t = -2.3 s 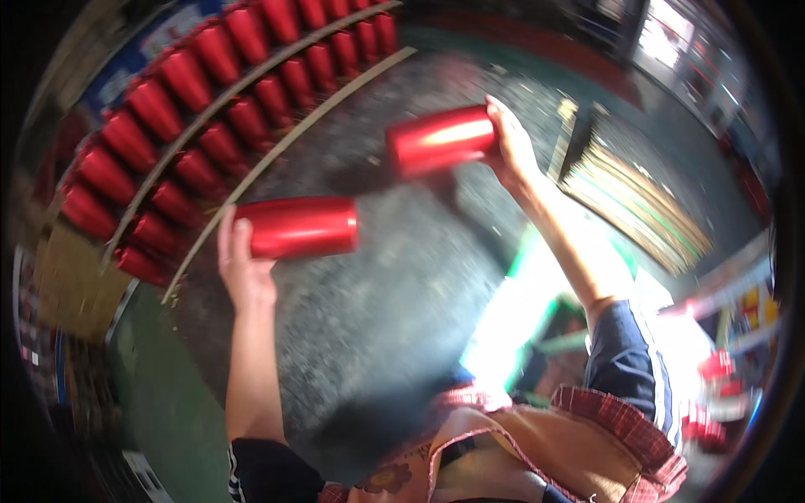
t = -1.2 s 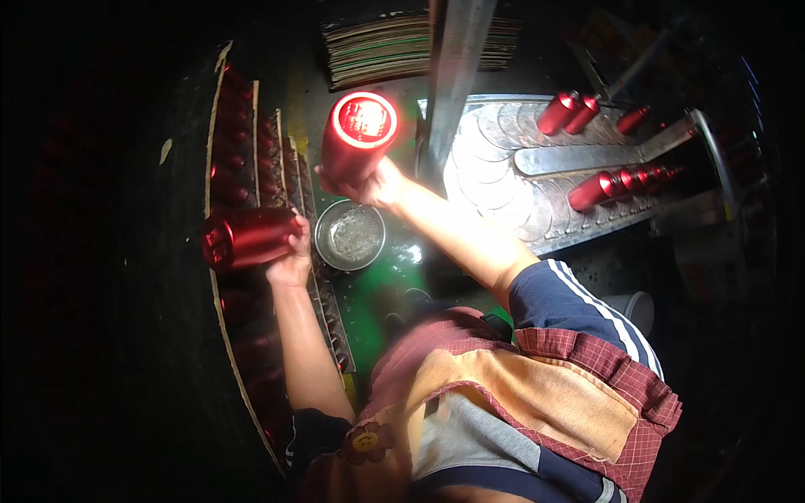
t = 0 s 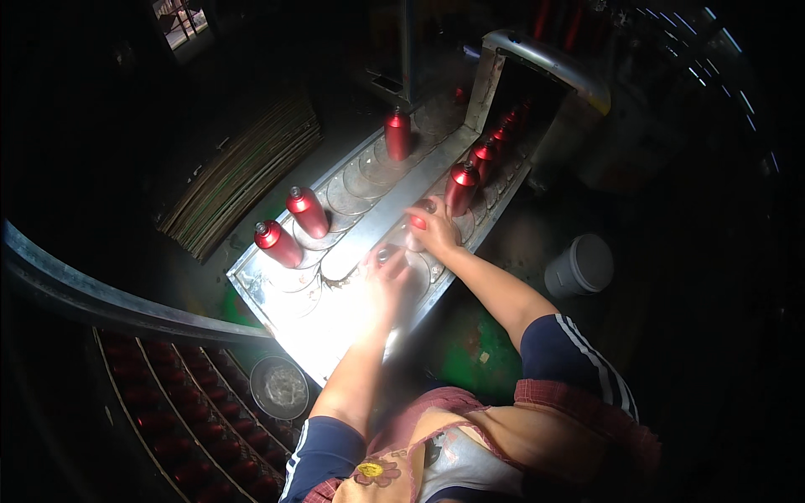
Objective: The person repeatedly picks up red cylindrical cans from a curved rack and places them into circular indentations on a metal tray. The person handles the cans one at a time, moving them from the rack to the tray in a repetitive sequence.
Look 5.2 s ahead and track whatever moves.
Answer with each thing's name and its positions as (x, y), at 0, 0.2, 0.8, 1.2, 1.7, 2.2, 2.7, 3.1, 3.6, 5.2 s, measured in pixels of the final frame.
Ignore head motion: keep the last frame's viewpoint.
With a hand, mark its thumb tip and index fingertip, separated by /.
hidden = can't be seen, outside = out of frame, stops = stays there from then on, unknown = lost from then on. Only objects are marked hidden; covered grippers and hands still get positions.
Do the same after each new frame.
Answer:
red metal bottle: (384, 262) (387, 263) (437, 215) (437, 215) (437, 215) (437, 215) (437, 215) (437, 215) (437, 215) hidden
red metal bottle: (419, 224) (420, 225) (464, 181) (464, 181) (464, 181) (464, 181) (464, 181) (464, 181) (464, 181) hidden
red metal bottle: (460, 94) (460, 94) (460, 94) (428, 117) (439, 74) (439, 84) (431, 88) (499, 55) (481, 29) hidden
left hand: (407, 274)/(403, 253) (409, 273)/(407, 255) (371, 264)/(373, 257) (338, 285)/(341, 281) (415, 155)/(389, 123) (436, 133)/(391, 116) (432, 139)/(391, 121) (416, 139)/(403, 134) (357, 201)/(347, 207) unknown
right hand: (410, 227)/(404, 209) (415, 230)/(410, 211) (432, 121)/(441, 115) (422, 114)/(427, 124) (465, 103)/(428, 144) (502, 110)/(459, 119) (488, 121)/(450, 129) (526, 56)/(522, 55) (472, 15)/(476, 9) outside/(151, 493)

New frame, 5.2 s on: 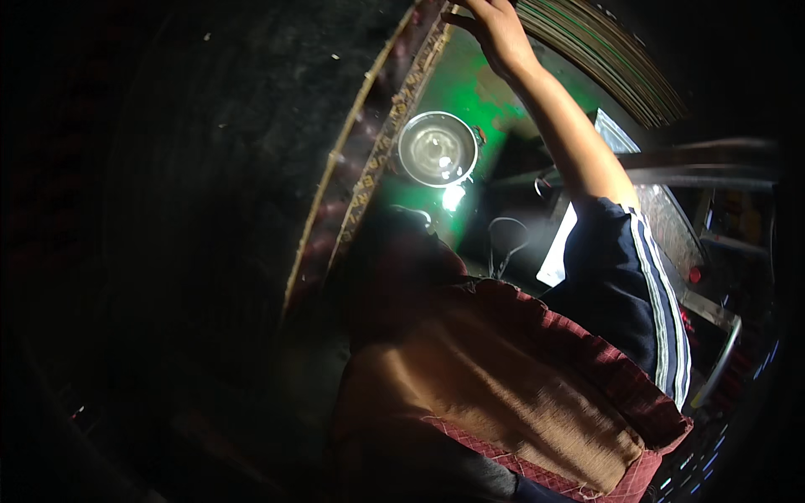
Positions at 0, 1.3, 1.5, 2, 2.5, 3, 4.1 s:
large black board: (214, 163) (201, 213) (239, 360) (348, 432) (444, 393) (449, 387) (454, 424)
left hand: (176, 404)/(179, 397) (309, 447)/(303, 425) (398, 470)/(392, 459) (508, 467)/(519, 463) (499, 327)/(503, 311) (503, 342)/(504, 332) (455, 384)/(452, 380)
right hand: outside (349, 16)/outside (239, 204)/(218, 181) (403, 391)/(407, 384) (353, 336)/(338, 330) (334, 315)/(332, 306) (360, 357)/(352, 356)

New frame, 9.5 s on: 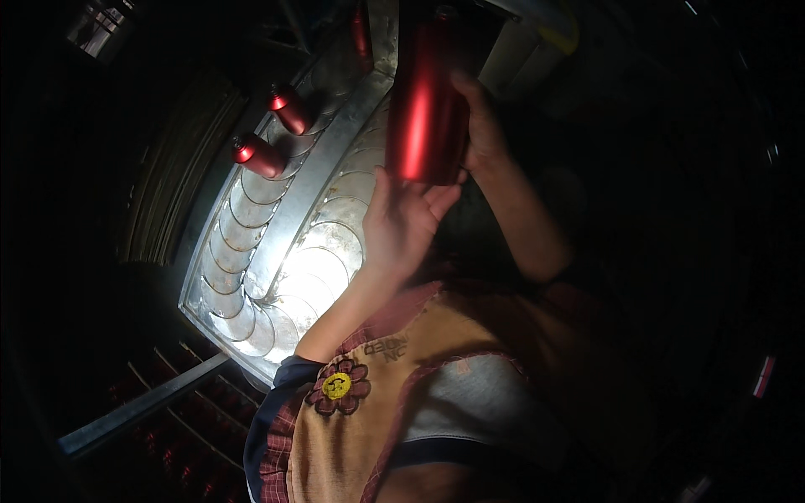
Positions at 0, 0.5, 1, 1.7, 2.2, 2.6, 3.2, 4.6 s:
red metal bottle: (428, 103) (395, 128) outside outside hidden hidden hidden hidden
red metal bottle: hidden hidden hidden hidden hidden hidden outside (301, 474)
red metal bottle: hidden hidden hidden hidden hidden hidden outside (298, 450)
left hand: (374, 165)/(429, 145) (341, 202)/(378, 180) (335, 172)/(373, 161) (307, 277)/(317, 265) (310, 484)/(309, 474) outside outside (278, 476)/(278, 466)
right hand: (449, 76)/(425, 69) (360, 131)/(386, 88) outside outside (262, 409)/(237, 402) outside outside (285, 429)/(280, 421)

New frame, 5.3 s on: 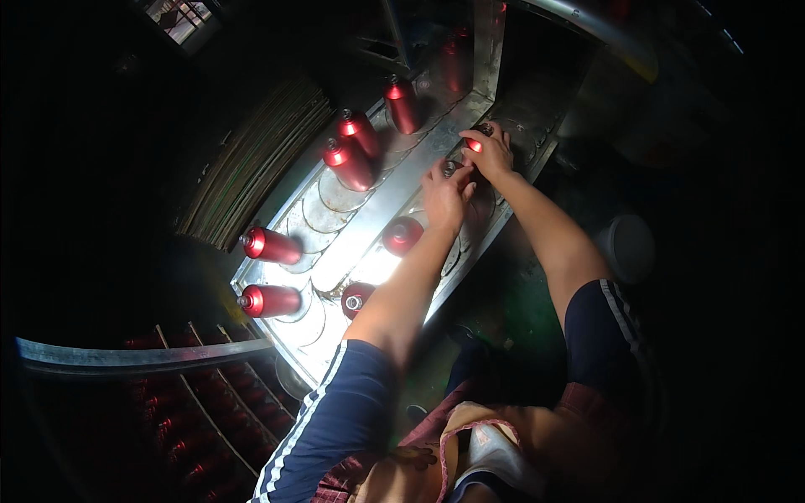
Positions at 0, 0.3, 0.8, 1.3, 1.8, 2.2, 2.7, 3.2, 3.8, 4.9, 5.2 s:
red metal bottle: hidden hidden hidden outside (269, 502) (230, 439) (279, 460) (323, 344) (319, 340) hidden hidden
red metal bottle: hidden hidden hidden outside (222, 432) (211, 401) (297, 432) (488, 211) (478, 154) hidden hidden
red metal bottle: hidden hidden hidden hidden hidden hidden hidden hidden hidden outside (250, 499)
red metal bottle: hidden hidden hidden hidden hidden hidden hidden hidden hidden (201, 462) (213, 442)
left hand: (471, 188)/(471, 167) (420, 277)/(424, 262) outside outside outside/(256, 496) (231, 437)/(227, 427) (255, 451)/(259, 441) (345, 345)/(336, 333) (359, 382)/(361, 372) outside outside/(239, 502)
right hand: (464, 149)/(462, 129) (491, 178)/(486, 162) outside outside (221, 425)/(223, 428) (208, 390)/(208, 401) (305, 412)/(300, 407) (496, 196)/(506, 174) (503, 181)/(498, 164) (211, 466)/(200, 466) (197, 429)/(198, 420)

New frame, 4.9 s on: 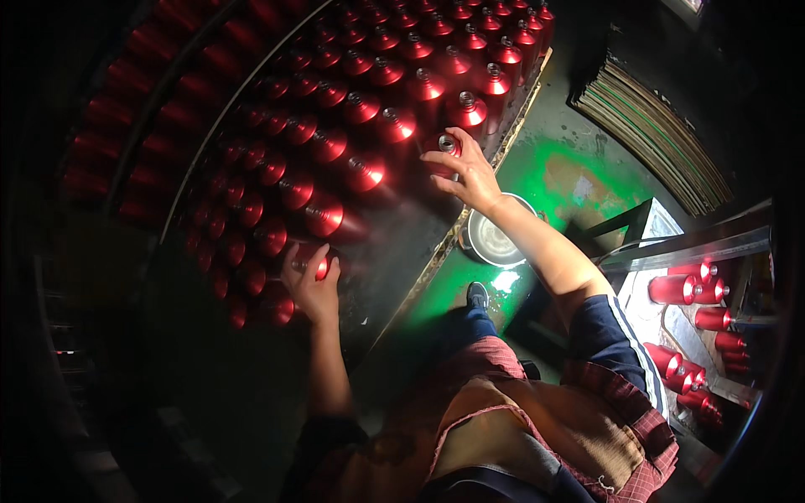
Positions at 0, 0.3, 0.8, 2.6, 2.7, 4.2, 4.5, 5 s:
red metal bottle: (311, 263) (408, 276) (474, 171) (734, 355) (739, 349) hidden hidden hidden
red metal bottle: (445, 156) (515, 192) (568, 183) (708, 394) (711, 396) hidden hidden hidden
left hand: (334, 265)/(321, 248) (360, 260)/(358, 238) (485, 173)/(503, 171) (750, 336)/(751, 325) (751, 333)/(754, 324) (594, 426)/(597, 417) (377, 420)/(366, 409) (299, 318)/(285, 303)
right hand: (442, 178)/(432, 153) (546, 170)/(537, 160) (590, 175)/(568, 161) (714, 391)/(713, 397) (713, 394)/(713, 399) (618, 426)/(621, 417) (546, 409)/(546, 398) (313, 246)/(295, 227)

